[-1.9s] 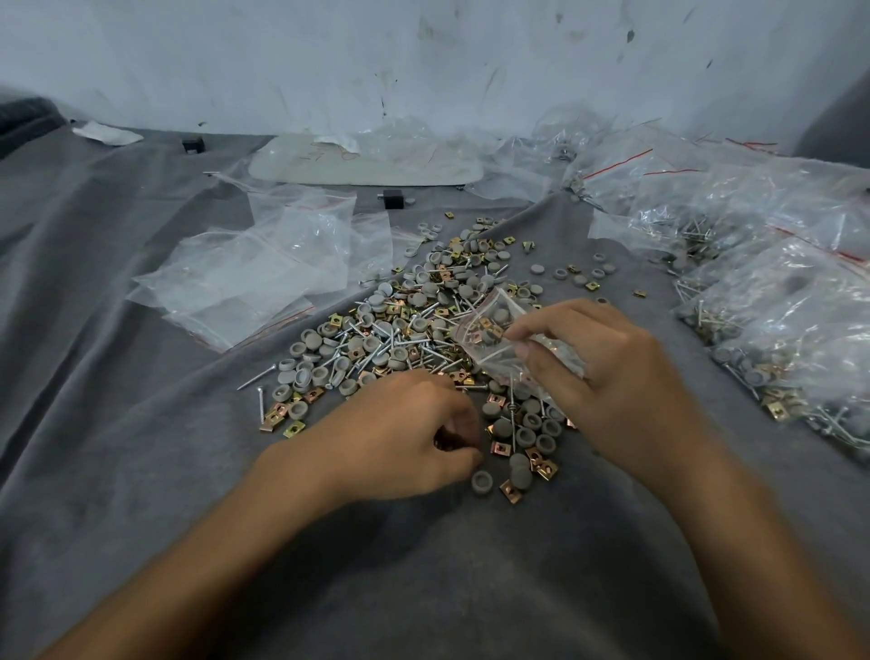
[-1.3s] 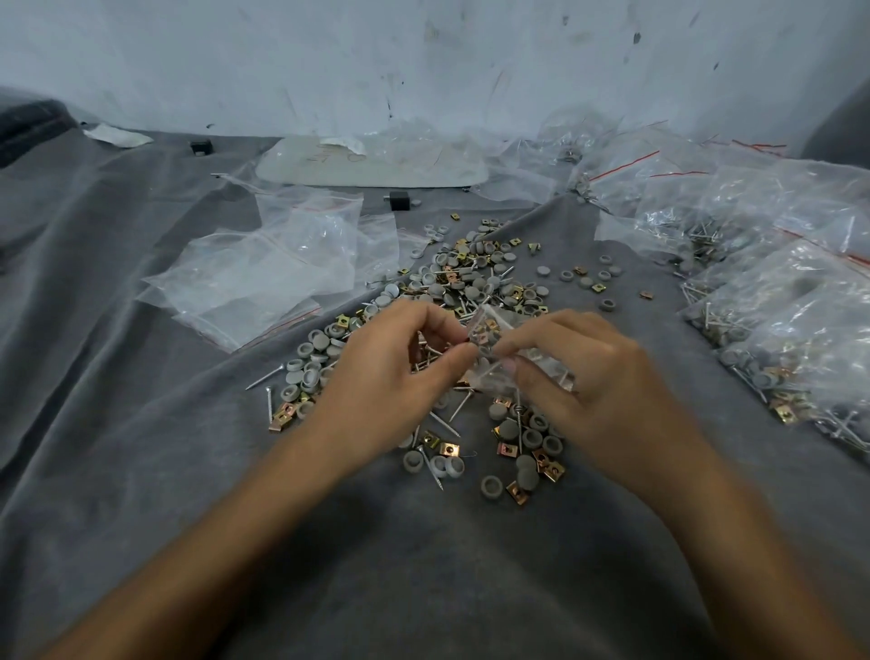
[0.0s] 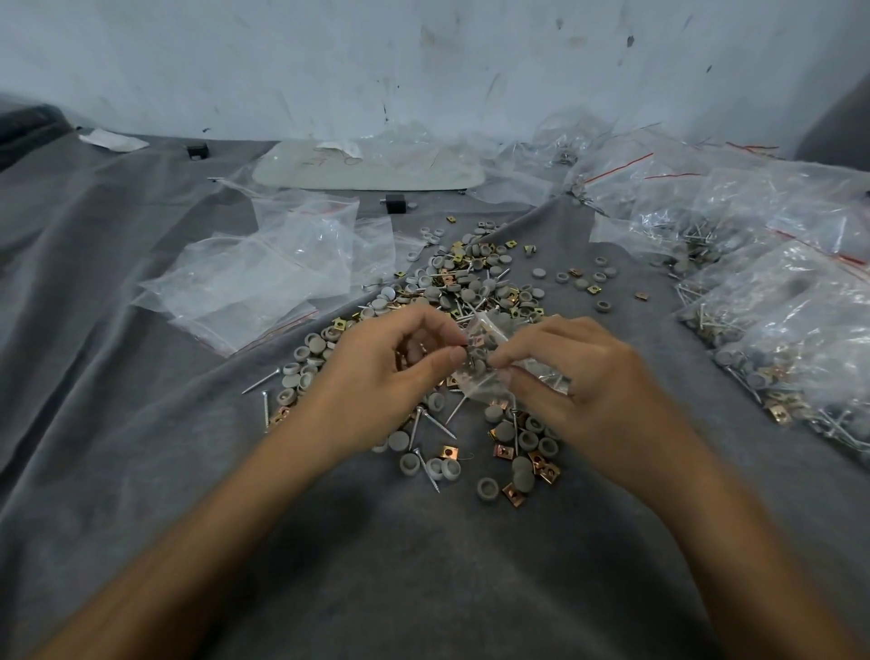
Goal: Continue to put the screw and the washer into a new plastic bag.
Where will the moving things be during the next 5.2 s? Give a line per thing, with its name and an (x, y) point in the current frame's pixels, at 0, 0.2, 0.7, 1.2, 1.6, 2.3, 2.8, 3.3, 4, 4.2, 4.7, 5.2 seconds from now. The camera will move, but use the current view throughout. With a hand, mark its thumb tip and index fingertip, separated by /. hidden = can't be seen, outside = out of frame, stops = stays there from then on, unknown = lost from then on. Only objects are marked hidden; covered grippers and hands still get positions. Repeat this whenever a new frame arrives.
clear zip bag with red strip: (503, 357) (499, 349) (506, 345) (502, 347) (501, 357) (520, 341) (515, 341) (507, 357) (592, 319) (609, 308) (588, 320) (551, 341)
square brass washer clip: (450, 452) (450, 452) (452, 447) (461, 410) (469, 376) hidden hidden hidden hidden hidden hidden hidden
left hand: (464, 356)/(466, 344) (462, 355)/(464, 341) (458, 447)/(457, 445) (456, 437)/(453, 437) (466, 341)/(468, 338) (457, 395)/(459, 375) (441, 357)/(449, 355) (473, 357)/(468, 328) (423, 324)/(436, 319) (380, 303)/(393, 299) (398, 361)/(422, 345) (402, 349)/(407, 335)
right hand: (507, 376)/(494, 364) (517, 362)/(505, 352) (527, 355)/(513, 350) (521, 357)/(510, 350) (510, 373)/(495, 365) (536, 345)/(526, 339) (533, 348)/(522, 342) (508, 377)/(500, 364) (644, 272)/(639, 260) (671, 263)/(689, 226) (635, 272)/(647, 240) (572, 300)/(570, 276)

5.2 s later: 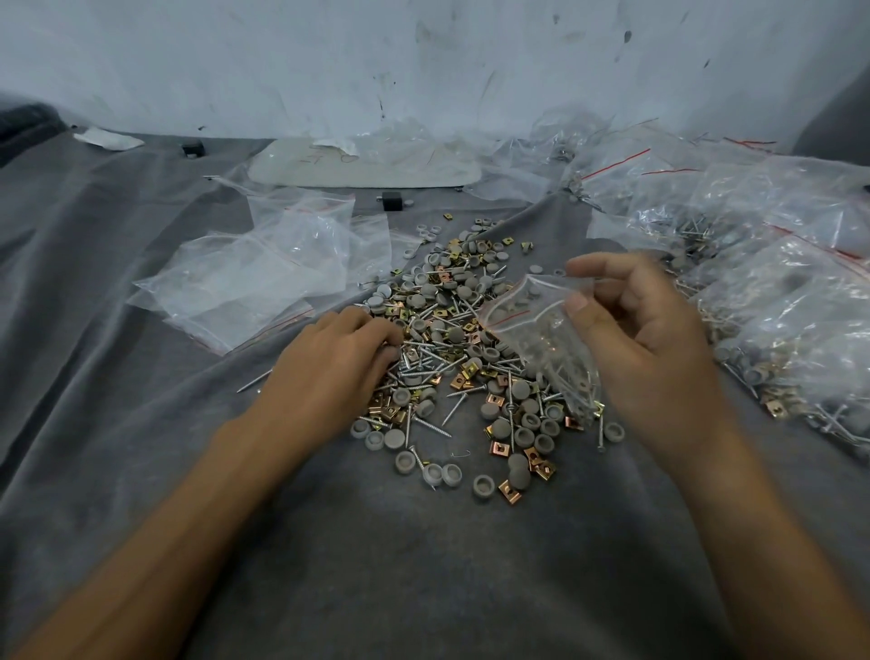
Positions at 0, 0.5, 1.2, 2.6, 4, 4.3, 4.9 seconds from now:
clear zip bag with red strip: (546, 337) (504, 355) (507, 360) (536, 341) (515, 354) stops
left hand: (397, 346)/(402, 332) (402, 327)/(402, 324) (465, 358)/(472, 342) (502, 421)/(513, 391) (454, 330)/(456, 304) (427, 386)/(423, 378) (441, 375)/(443, 364)
right hand: (567, 296)/(565, 272) (518, 327)/(508, 310) (519, 331)/(504, 315) (558, 305)/(551, 287) (530, 327)/(524, 302) (539, 318)/(535, 296) (536, 322)/(532, 300)

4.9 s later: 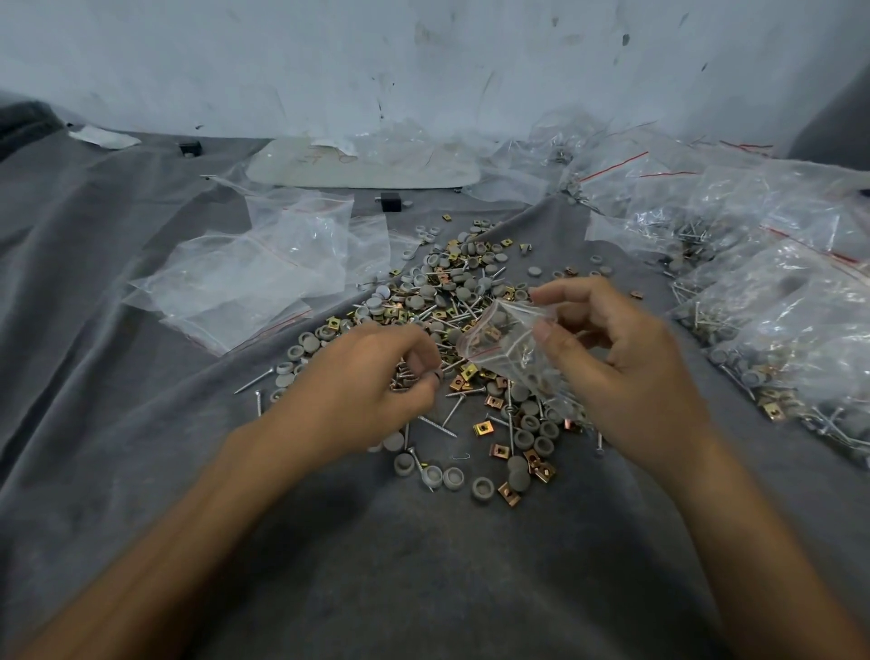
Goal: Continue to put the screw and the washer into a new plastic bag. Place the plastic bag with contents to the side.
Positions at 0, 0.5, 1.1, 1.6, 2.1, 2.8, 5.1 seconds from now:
clear zip bag with red strip: (519, 354) (508, 360) (528, 351) (511, 387) (480, 410) (471, 416) (856, 255)
left hand: (440, 377)/(442, 366) (464, 357)/(470, 335) (449, 327)/(454, 306) (502, 340)/(519, 302) (433, 366)/(434, 347) (444, 362)/(444, 357) unknown
right hand: (537, 325)/(533, 302) (519, 336)/(511, 314) (542, 321)/(543, 292) (550, 316)/(545, 267) (529, 309)/(485, 292) (457, 359)/(464, 362) unknown

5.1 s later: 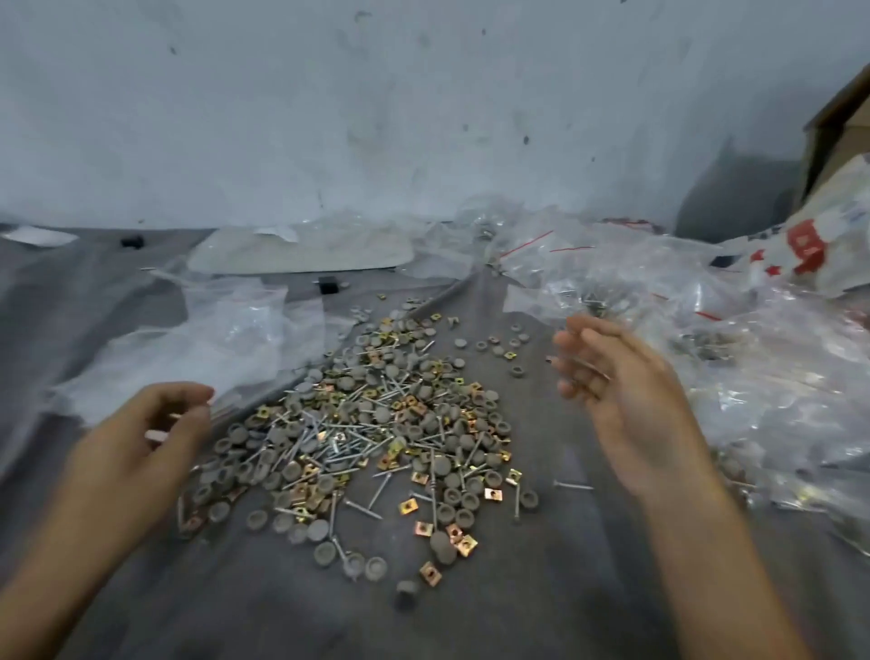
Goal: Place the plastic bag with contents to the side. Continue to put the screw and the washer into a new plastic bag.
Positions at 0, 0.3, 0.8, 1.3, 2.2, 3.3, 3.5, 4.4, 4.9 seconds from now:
clear zip bag with red strip: (224, 333) (224, 333) (221, 336) (233, 292) (341, 458) (355, 444) (358, 437) (285, 490) (446, 381)

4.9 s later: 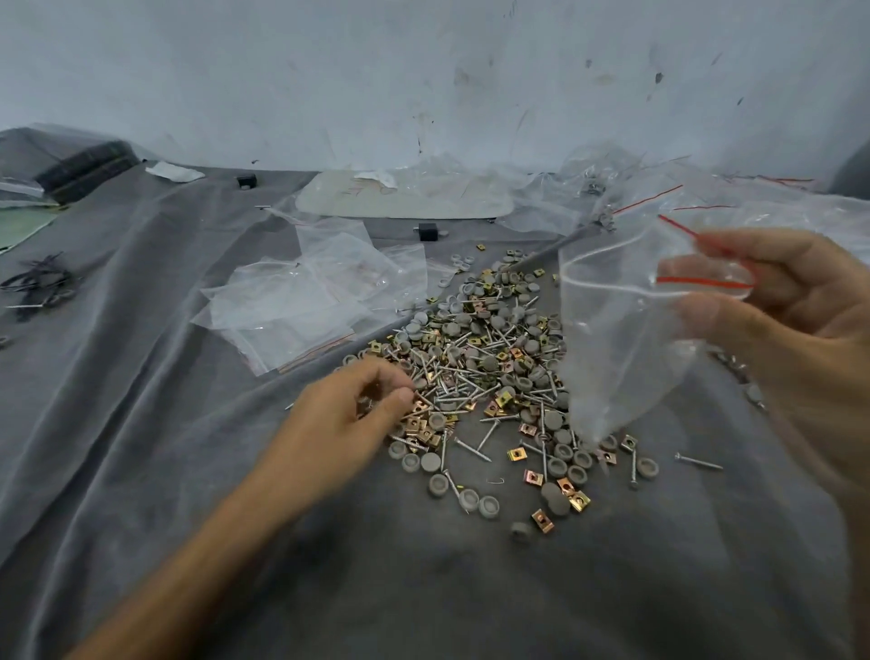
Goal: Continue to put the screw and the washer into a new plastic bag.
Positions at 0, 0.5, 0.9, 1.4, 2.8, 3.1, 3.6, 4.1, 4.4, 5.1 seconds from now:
clear zip bag with red strip: (628, 327) (613, 415) (581, 439) (583, 438) (558, 411) (596, 383) (613, 404) (595, 419) (592, 423) (589, 449)
left hand: (411, 390)/(412, 393) (465, 392)/(456, 378) (463, 393)/(447, 384) (457, 358)/(458, 349) (483, 356)/(461, 402) (434, 320)/(431, 359) (467, 412)/(476, 394) (457, 412)/(454, 408) (456, 377)/(453, 384) (509, 389)/(513, 386)
right hand: (706, 290)/(719, 222) (583, 390)/(576, 334) (537, 414)/(530, 362) (541, 409)/(536, 356) (557, 407)/(544, 340) (623, 355)/(619, 292) (611, 363)/(612, 306) (580, 392)/(570, 328) (574, 398)/(563, 332) (542, 413)/(534, 343)

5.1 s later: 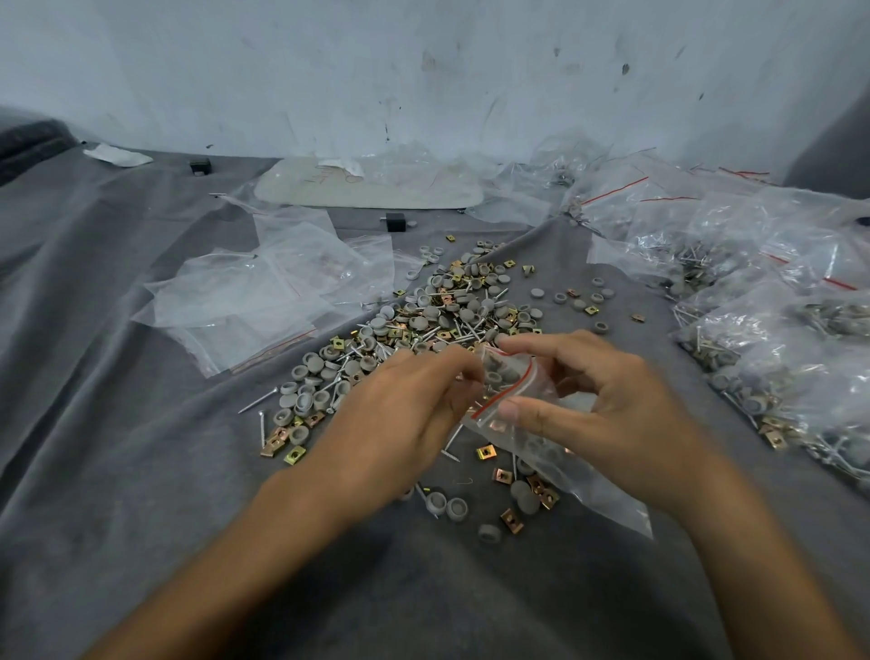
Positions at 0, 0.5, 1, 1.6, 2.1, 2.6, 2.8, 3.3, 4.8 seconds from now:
clear zip bag with red strip: (557, 446) (559, 423) (561, 416) (560, 417) (557, 418) (557, 429) (558, 428) (559, 421) (563, 415)
left hand: (476, 385)/(480, 381) (450, 354)/(458, 349) (468, 437)/(460, 428) (464, 428)/(468, 416) (426, 356)/(427, 361) (463, 369)/(467, 368) (457, 357)/(467, 357) (418, 355)/(432, 345) (419, 382)/(414, 354)
right hand: (508, 409)/(500, 335) (528, 391)/(524, 326) (540, 391)/(532, 326) (540, 388)/(531, 323) (535, 394)/(523, 329) (527, 397)/(519, 328) (526, 395)/(519, 329) (534, 389)/(527, 328) (545, 380)/(533, 322)

